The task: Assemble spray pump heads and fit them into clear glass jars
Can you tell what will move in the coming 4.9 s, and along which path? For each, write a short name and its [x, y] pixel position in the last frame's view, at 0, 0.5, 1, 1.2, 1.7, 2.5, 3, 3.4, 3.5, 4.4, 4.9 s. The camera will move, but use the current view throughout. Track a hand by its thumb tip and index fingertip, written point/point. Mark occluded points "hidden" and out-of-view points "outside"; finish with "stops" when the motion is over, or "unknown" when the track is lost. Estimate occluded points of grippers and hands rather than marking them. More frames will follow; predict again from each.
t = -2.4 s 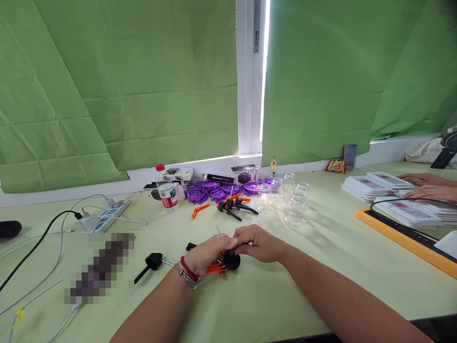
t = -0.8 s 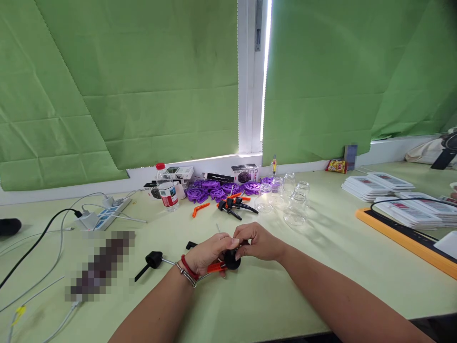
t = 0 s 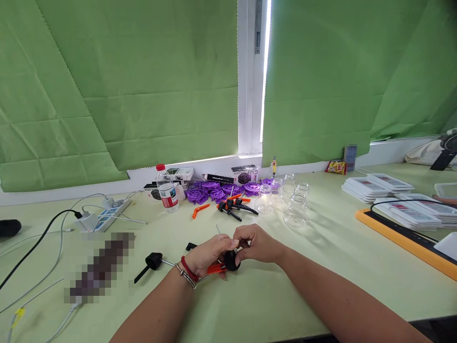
black pump head with orange lever: [231, 260] [230, 260] [230, 260] [230, 260] [231, 259] [231, 258] [230, 258] [217, 225] [217, 221] [214, 220] [204, 209]
left hand: [240, 240]/[238, 250] [239, 240]/[236, 249] [238, 240]/[236, 249] [238, 239]/[237, 250] [235, 238]/[235, 249] [232, 234]/[235, 247] [232, 234]/[234, 247] [233, 243]/[217, 219] [241, 251]/[217, 216] [211, 218]/[211, 209] [179, 216]/[174, 213]
right hand: [235, 266]/[237, 252] [239, 268]/[235, 254] [239, 270]/[239, 253] [239, 269]/[238, 251] [241, 269]/[240, 254] [239, 263]/[241, 249] [240, 262]/[245, 257] [239, 235]/[231, 254] [237, 235]/[224, 252] [234, 229]/[231, 230] [218, 216]/[219, 216]

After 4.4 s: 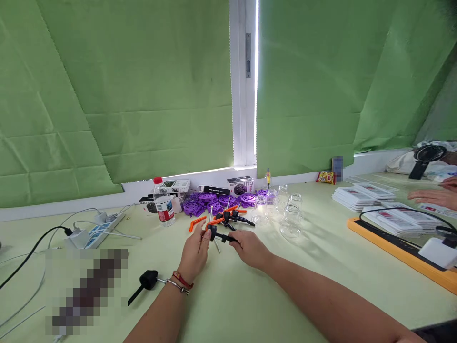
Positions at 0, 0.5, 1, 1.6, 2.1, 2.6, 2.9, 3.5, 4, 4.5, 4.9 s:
black pump head with orange lever: [212, 232] [202, 221] [204, 224] stops
black pump head with metal tube: [149, 279] [149, 279] [149, 279] [149, 279] [149, 279] [149, 279] [149, 279] [181, 245] [203, 240] [217, 248] [218, 253]
orange trigger lever: [196, 222] [196, 222] [196, 222] [196, 222] [195, 223] [215, 233] [222, 239] [233, 230] [238, 228] [227, 240] [224, 244]
left hand: [210, 230]/[209, 221] [176, 229]/[171, 225] [177, 232]/[171, 225] [185, 228]/[182, 223] [191, 228]/[192, 228] [206, 233]/[203, 238] [174, 245]/[165, 245] [196, 235]/[189, 244] [215, 232]/[206, 238] [230, 248]/[226, 241] [204, 234]/[221, 237]
right hand: [232, 241]/[229, 242] [216, 228]/[217, 228] [219, 231]/[219, 229] [219, 257]/[220, 259] [237, 257]/[239, 264] [225, 246]/[219, 237] [223, 252]/[224, 256] [235, 236]/[230, 237] [241, 233]/[237, 236] [236, 248]/[233, 253] [234, 253]/[226, 247]

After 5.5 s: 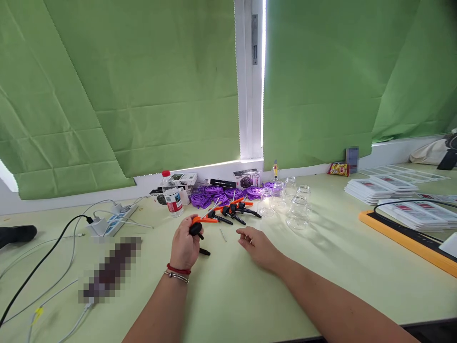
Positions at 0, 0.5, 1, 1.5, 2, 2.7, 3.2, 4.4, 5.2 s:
black pump head with metal tube: [195, 229] [195, 229] [213, 235] [235, 249] [233, 248] [192, 223] [200, 225] [206, 227] [208, 229]
orange trigger lever: [202, 220] [201, 219] [219, 227] [233, 242] [231, 242] [193, 216] [205, 217] [212, 215] [214, 218]
black L-shaped nozzle: [204, 252] [204, 252] [204, 252] [204, 252] [204, 252] [204, 252] [221, 248] [224, 237] [223, 243]
thin metal pin: [224, 235] [225, 232] [226, 228] [232, 230] hidden hidden hidden hidden hidden
left hand: [193, 218]/[198, 216] [189, 219]/[194, 217] [210, 224]/[217, 224] [231, 233]/[237, 237] [229, 233]/[235, 238] [188, 220]/[190, 216] [195, 222]/[200, 218] [202, 223]/[208, 218] [203, 224]/[208, 218]
right hand: [241, 240]/[236, 233] [227, 243]/[224, 247] [234, 243]/[224, 230] [233, 230]/[230, 222] [232, 236]/[230, 240] [213, 264]/[203, 257] [230, 253]/[228, 250] [233, 243]/[226, 243] [229, 250]/[226, 248]

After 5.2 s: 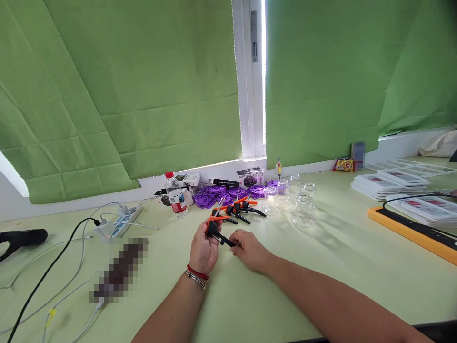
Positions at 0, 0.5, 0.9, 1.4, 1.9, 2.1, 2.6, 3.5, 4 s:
black pump head with metal tube: [212, 229] [217, 229] [219, 237] [215, 234] [214, 234] [213, 234] [212, 234] [213, 223] [216, 221]
orange trigger lever: [218, 218] [220, 216] [219, 224] [218, 223] [216, 225] [216, 224] [215, 224] [214, 222] [212, 228]
black L-shaped nozzle: [228, 242] [239, 230] [241, 234] [239, 234] [236, 236] [236, 236] [236, 234] [228, 237] [235, 249]
left hand: [208, 224]/[212, 218] [217, 230]/[219, 224] [225, 247]/[224, 233] [230, 240]/[221, 232] [229, 241]/[221, 231] [229, 241]/[221, 231] [228, 240]/[220, 230] [214, 224]/[212, 217] [228, 230]/[218, 211]
right hand: [235, 250]/[232, 248] [245, 233]/[241, 233] [245, 235]/[243, 236] [242, 237]/[240, 237] [242, 238]/[238, 238] [241, 236]/[238, 237] [240, 235]/[237, 236] [229, 242]/[231, 243] [227, 238]/[230, 249]

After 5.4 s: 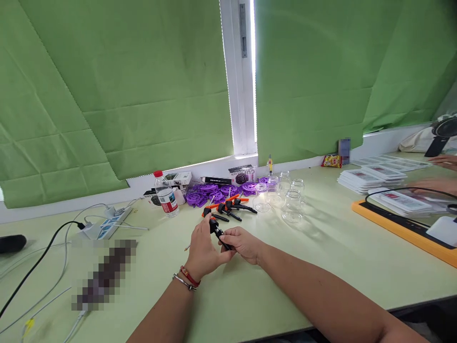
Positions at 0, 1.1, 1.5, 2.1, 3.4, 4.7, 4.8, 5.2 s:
black pump head with metal tube: [214, 226] [216, 231] [214, 229] [215, 238] [214, 253] stops
left hand: [230, 250]/[214, 214] [236, 248]/[216, 218] [235, 245]/[214, 216] [230, 256]/[220, 226] [219, 236]/[219, 244] stops
right hand: [218, 237]/[221, 246] [219, 240]/[222, 247] [239, 214]/[236, 220] [238, 229]/[236, 230] [219, 243]/[221, 248] [217, 251]/[216, 251] stops

